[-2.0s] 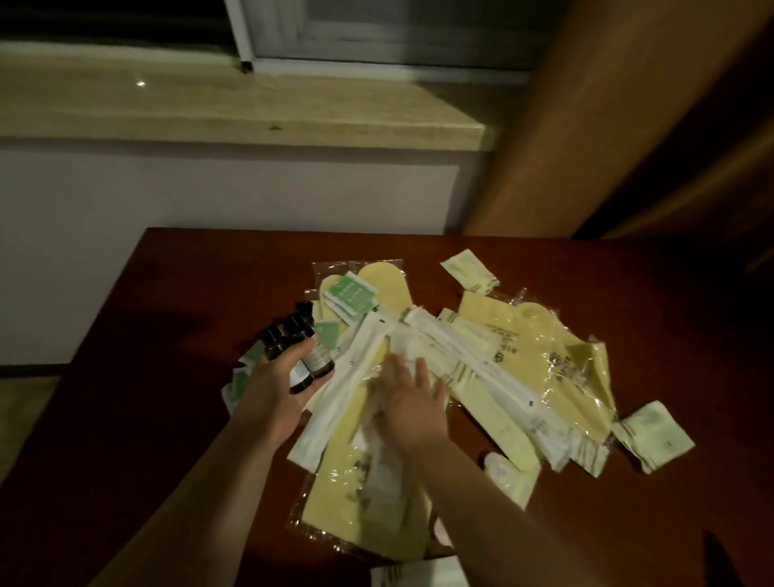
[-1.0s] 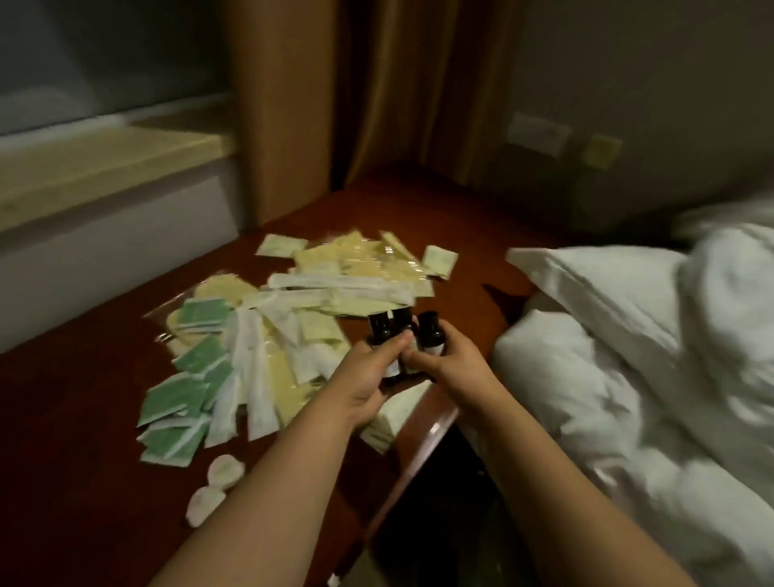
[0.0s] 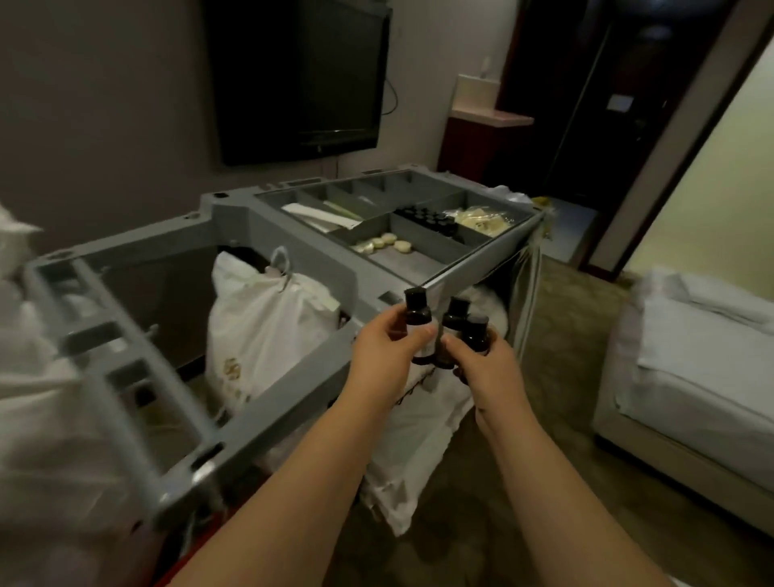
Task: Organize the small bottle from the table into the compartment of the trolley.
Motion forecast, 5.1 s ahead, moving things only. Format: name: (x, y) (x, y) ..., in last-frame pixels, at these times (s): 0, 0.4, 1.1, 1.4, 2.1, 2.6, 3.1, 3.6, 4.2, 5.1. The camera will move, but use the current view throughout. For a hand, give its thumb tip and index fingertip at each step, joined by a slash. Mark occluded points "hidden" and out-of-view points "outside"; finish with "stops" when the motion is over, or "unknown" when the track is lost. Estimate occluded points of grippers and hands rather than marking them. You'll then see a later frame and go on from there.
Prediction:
small dark bottle: (420, 327) (436, 229) (452, 225) (453, 227) (454, 220) (446, 218) (447, 224) (446, 230) hidden hidden
pair of small dark bottles: (463, 336) (481, 243) (458, 226) (456, 226) (465, 226) (464, 224) (453, 232) (449, 234) (449, 234) hidden
left hand: (432, 325)/(431, 312) (443, 226)/(436, 213) (457, 226)/(448, 214) (454, 235)/(450, 220) (462, 220)/(444, 197) (453, 214)/(436, 199) (454, 230)/(446, 211) (447, 231)/(442, 216) (446, 231)/(440, 218) outside
right hand: (441, 333)/(453, 318) (471, 233)/(478, 227) (460, 230)/(450, 219) (459, 229)/(456, 219) (452, 211)/(446, 199) (457, 224)/(445, 207) (454, 242)/(442, 210) (451, 244)/(437, 209) (449, 245)/(436, 208) (255, 504)/(156, 525)

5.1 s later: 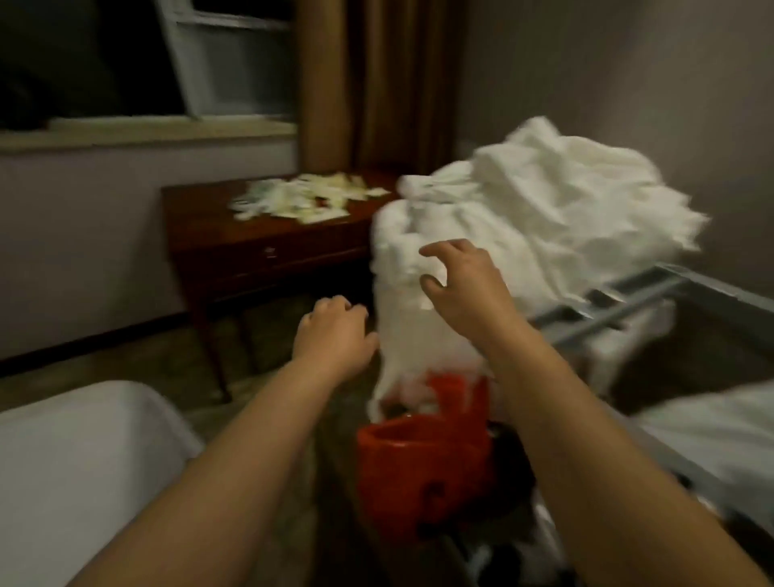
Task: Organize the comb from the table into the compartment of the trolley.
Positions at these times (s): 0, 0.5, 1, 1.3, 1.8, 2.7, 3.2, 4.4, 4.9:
pale yellow striped sachet: hidden hidden hidden (294, 199) (294, 199) (298, 195) (300, 192) (325, 194) (289, 187)
pale yellow square sachet: (377, 191) (377, 191) (377, 191) (377, 191) (377, 191) (377, 191) (377, 191) (355, 184) (296, 179)
left hand: (377, 327)/(365, 306) (263, 226)/(257, 213) (256, 210)/(253, 203) (263, 185)/(262, 181) (276, 190)/(275, 190) (287, 190)/(287, 192) (297, 180)/(298, 188) (317, 181)/(321, 181) (294, 174)/(291, 175)
right hand: (421, 271)/(418, 243) (305, 281)/(302, 266) (262, 188)/(258, 181) (275, 199)/(274, 194) (287, 194)/(285, 192) (291, 195)/(291, 194) (294, 177)/(294, 182) (354, 179)/(354, 182) (295, 173)/(304, 179)

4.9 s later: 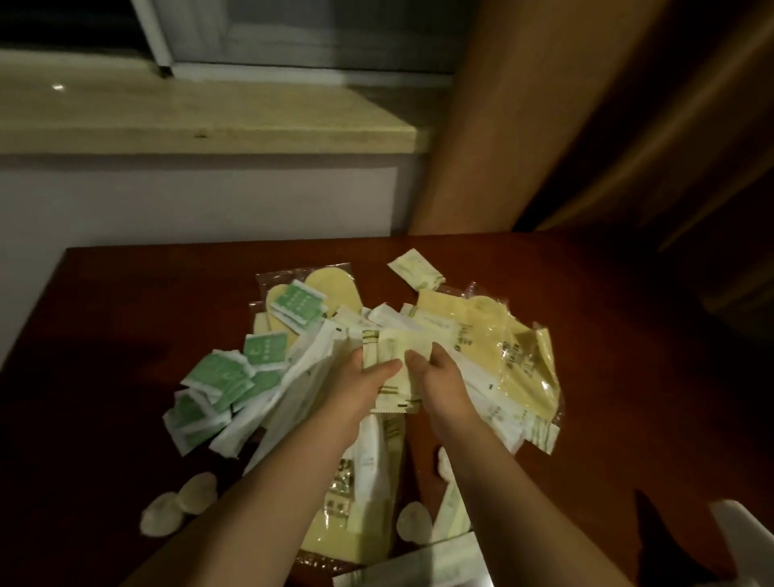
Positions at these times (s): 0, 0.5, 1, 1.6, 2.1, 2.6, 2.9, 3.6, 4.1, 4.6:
pale yellow striped sachet: (380, 373) (345, 373) (367, 349) (330, 347) (356, 325) (358, 307) (347, 291) (413, 410) hidden hidden
pale yellow square sachet: (405, 366) (358, 362) (382, 344) (345, 340) hidden hidden hidden hidden hidden hidden
small pale yellow sachet: hidden hidden hidden (421, 302) (374, 312) (371, 295) (365, 288) hidden hidden hidden
pale yellow square sachet: (416, 270) (416, 270) (416, 270) (416, 270) (416, 270) (413, 268) (380, 256) (485, 461) hidden hidden
left hand: (402, 360)/(395, 346) (347, 367)/(345, 348) (373, 339)/(356, 329) (331, 339)/(323, 324) (381, 309)/(343, 297) (366, 294)/(335, 283) (357, 281)/(345, 268) (411, 427)/(417, 392) unknown
right hand: (409, 344)/(429, 336) (437, 327)/(459, 321) (465, 311)/(458, 311) (433, 299)/(434, 297) (382, 300)/(383, 311) (414, 275)/(432, 264) (384, 252)/(380, 250) (470, 450)/(473, 443) unknown

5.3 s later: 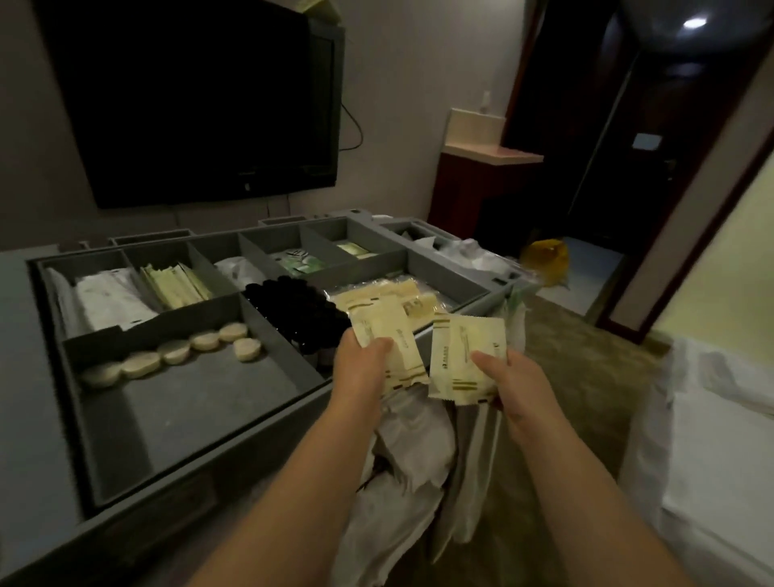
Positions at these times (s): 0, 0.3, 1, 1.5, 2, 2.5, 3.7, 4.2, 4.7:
pale yellow striped sachet: (387, 341) (330, 263) (337, 239) (338, 253) (326, 253) hidden hidden hidden hidden
pale yellow square sachet: (468, 357) (413, 269) (370, 224) (358, 220) (350, 239) (367, 227) hidden hidden hidden
left hand: (383, 337)/(378, 319) (333, 256)/(327, 250) (341, 233)/(327, 229) (333, 228)/(318, 213) (366, 260)/(358, 267) (324, 235)/(308, 229) unknown
right hand: (473, 352)/(472, 343) (420, 265)/(415, 263) (373, 216)/(375, 219) (359, 217)/(356, 222) (353, 252)/(331, 250) (327, 232)/(316, 223) unknown

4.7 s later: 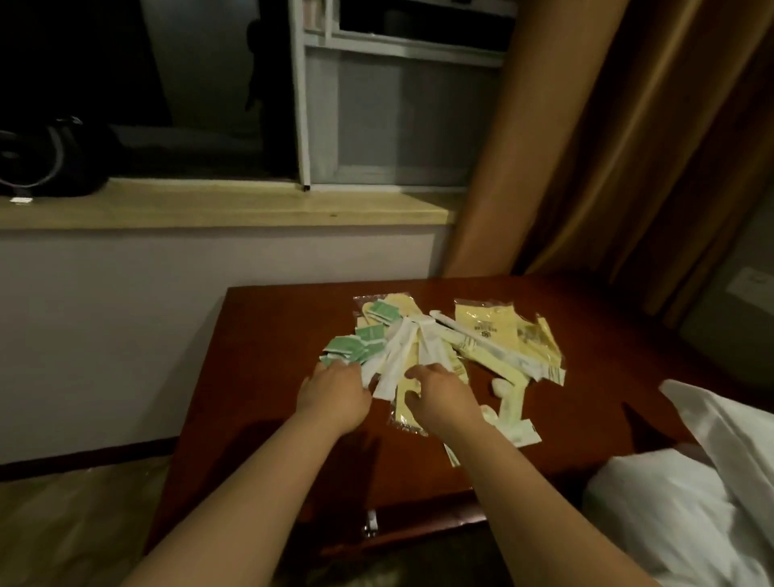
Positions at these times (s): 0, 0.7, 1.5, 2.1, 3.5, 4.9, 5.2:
bunch of long white comb packets: (389, 357) (392, 342) (375, 340) (410, 321) hidden hidden hidden
few long white comb packets: (431, 347) (428, 352) (426, 339) (437, 316) hidden hidden hidden
left hand: (366, 384)/(358, 365) (406, 364)/(394, 340) (379, 341)/(369, 337) (428, 304)/(415, 311) unknown
right hand: (405, 389)/(405, 369) (418, 361)/(429, 340) (422, 337)/(426, 339) (432, 311)/(430, 304) unknown

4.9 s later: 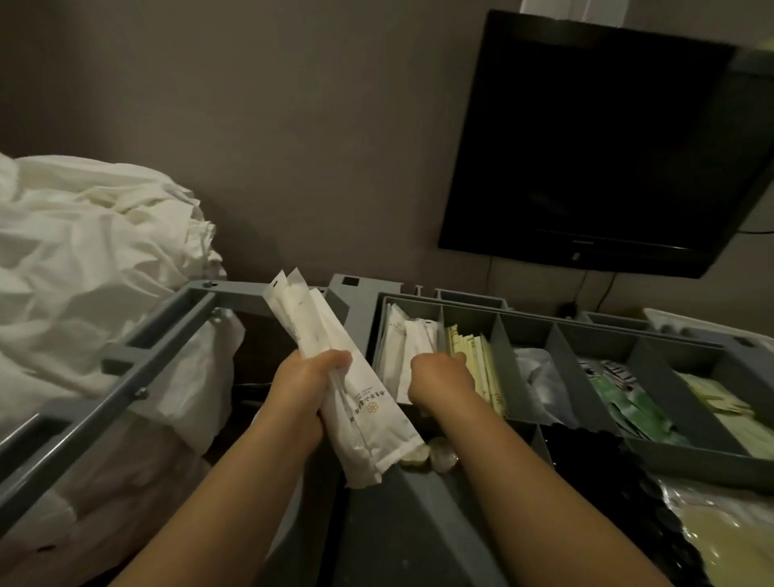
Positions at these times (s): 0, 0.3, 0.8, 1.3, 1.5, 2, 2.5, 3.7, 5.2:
bunch of long white comb packets: (336, 375) (357, 388) (364, 383) (366, 383) (356, 382) (350, 383) (366, 376) (404, 347) hidden
few long white comb packets: (360, 387) (386, 396) (393, 392) (414, 358) (411, 359) (403, 349) (426, 334) hidden hidden
left hand: (352, 357)/(335, 345) (378, 369)/(357, 354) (386, 362)/(361, 358) (389, 366)/(383, 371) (378, 361)/(375, 368) (368, 376)/(353, 353) (387, 364)/(381, 345) (409, 328)/(413, 334) unknown
right hand: (423, 389)/(421, 369) (421, 367)/(424, 340) (378, 354)/(375, 352) (432, 349)/(423, 328) (405, 353)/(402, 329) (395, 351)/(387, 331) (406, 373)/(404, 327) (422, 350)/(431, 330) outside

